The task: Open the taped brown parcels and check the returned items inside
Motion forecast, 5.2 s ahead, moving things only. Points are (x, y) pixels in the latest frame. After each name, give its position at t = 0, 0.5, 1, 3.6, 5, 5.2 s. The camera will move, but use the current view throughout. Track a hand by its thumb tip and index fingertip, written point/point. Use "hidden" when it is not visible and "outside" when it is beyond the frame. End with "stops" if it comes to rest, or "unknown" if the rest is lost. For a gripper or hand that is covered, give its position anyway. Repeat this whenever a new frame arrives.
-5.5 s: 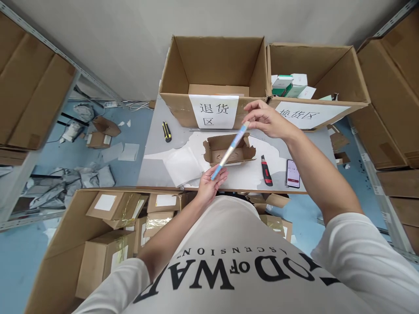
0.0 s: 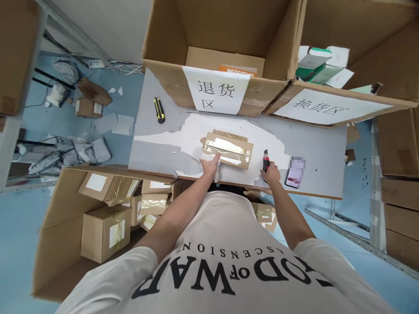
opened brown cardboard box: (227, 149) hidden hidden (282, 277) hidden hidden
white foam wrapping sheet: (195, 146) (195, 146) (195, 146) (271, 233) hidden hidden
red and black utility knife: (266, 162) (220, 148) (238, 153) (263, 167) stops
right hand: (261, 170)/(269, 163) (229, 153)/(217, 142) (248, 158)/(233, 151) (280, 266)/(289, 262) (156, 172)/(154, 156) (124, 199)/(123, 183)

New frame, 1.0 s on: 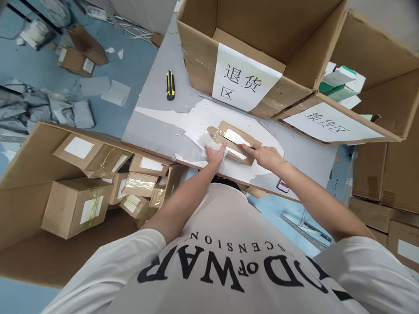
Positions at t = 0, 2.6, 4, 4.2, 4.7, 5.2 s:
white foam wrapping sheet: (202, 136) (260, 230) hidden hidden hidden hidden
red and black utility knife: (249, 148) (262, 168) stops
taped brown parcel with white label: (80, 151) (80, 151) (80, 151) (80, 151) (77, 153) (64, 159)
right hand: (256, 155)/(242, 146) (261, 261)/(269, 258) (162, 149)/(162, 132) (116, 172)/(117, 154) (98, 154)/(108, 143) (79, 161)/(86, 146)

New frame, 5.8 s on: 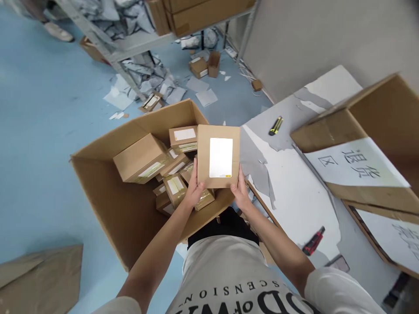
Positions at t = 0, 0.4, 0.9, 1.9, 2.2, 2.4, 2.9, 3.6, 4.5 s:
taped brown parcel with white label: (219, 156) (297, 192) (316, 216) (315, 217) (325, 214) (318, 211) (302, 206) (320, 214) (304, 209)
left hand: (204, 183)/(197, 159) (278, 199)/(272, 178) (304, 217)/(297, 199) (324, 191)/(316, 191) (304, 198)/(300, 190) (294, 204)/(289, 194) (278, 204)/(279, 191) (310, 198)/(294, 199) (285, 203)/(283, 197)
right hand: (233, 185)/(240, 163) (303, 222)/(308, 206) (319, 239)/(317, 228) (318, 249)/(307, 235) (350, 238)/(341, 227) (342, 228)/(334, 218) (304, 236)/(311, 226) (334, 234)/(320, 236) (303, 236)/(307, 228)

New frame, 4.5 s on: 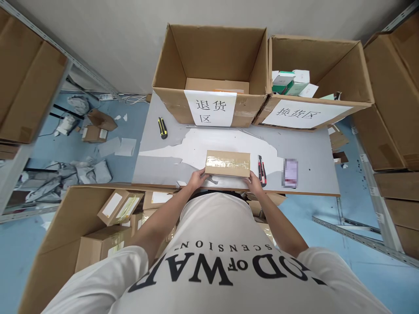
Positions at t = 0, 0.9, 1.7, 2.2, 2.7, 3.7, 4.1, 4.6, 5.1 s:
left hand: (209, 176)/(210, 170) (207, 162)/(207, 166) (208, 176)/(209, 168) (207, 163)/(205, 160) (204, 172)/(208, 164) (210, 159)/(209, 159) (208, 158)/(210, 160) (210, 177)/(211, 169) (207, 160)/(207, 163)
right hand: (244, 180)/(244, 171) (245, 169)/(243, 173) (242, 179)/(246, 167) (247, 165)/(244, 161) (250, 169)/(246, 163) (246, 162)/(243, 162) (244, 162)/(242, 161) (244, 177)/(243, 167) (247, 161)/(248, 170)

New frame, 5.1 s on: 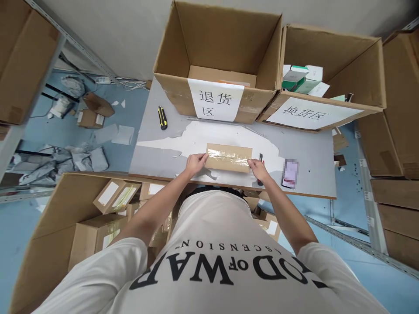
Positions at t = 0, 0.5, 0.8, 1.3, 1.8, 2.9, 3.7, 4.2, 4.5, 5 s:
red and black utility knife: (261, 169) (260, 170) (260, 168) (227, 147) (227, 153) (262, 166) (260, 183) (256, 171) (256, 165) (248, 132)
left hand: (207, 155)/(207, 158) (213, 160)/(205, 153) (214, 161)/(215, 162) (219, 173)/(221, 160) (219, 174)/(220, 161) (228, 171)/(224, 143) (229, 168)/(224, 143) (212, 141)/(211, 137) (210, 143)/(209, 142) (219, 174)/(217, 172)
right hand: (248, 159)/(248, 168) (256, 160)/(256, 162) (258, 171)/(261, 168) (233, 153)/(227, 142) (232, 157)/(219, 152) (262, 170)/(263, 161) (261, 187)/(259, 177) (257, 171)/(256, 169) (257, 166)/(256, 164) (246, 131)/(246, 131)

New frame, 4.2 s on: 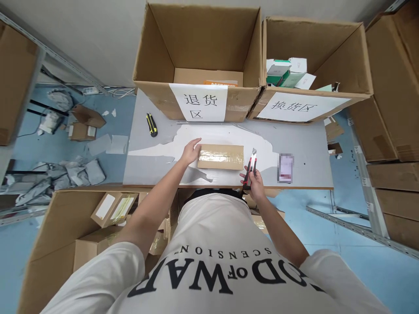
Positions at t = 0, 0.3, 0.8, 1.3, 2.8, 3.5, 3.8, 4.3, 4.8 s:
red and black utility knife: (249, 171) (249, 165) (237, 131) (248, 144) (248, 142) (248, 164) (248, 170) (254, 179) (254, 170)
left hand: (203, 144)/(202, 140) (200, 147)/(201, 145) (213, 177)/(211, 174) (207, 162)/(204, 160) (199, 160)/(192, 145) (215, 168)/(210, 141) (215, 168)/(210, 142) (214, 168)/(210, 142) (214, 166)/(215, 153)
right hand: (251, 171)/(250, 168) (250, 166)/(250, 163) (237, 130)/(237, 131) (248, 148)/(249, 146) (249, 144)/(250, 143) (248, 167)/(249, 157) (249, 173)/(250, 162) (255, 181)/(257, 170) (250, 174)/(255, 166)

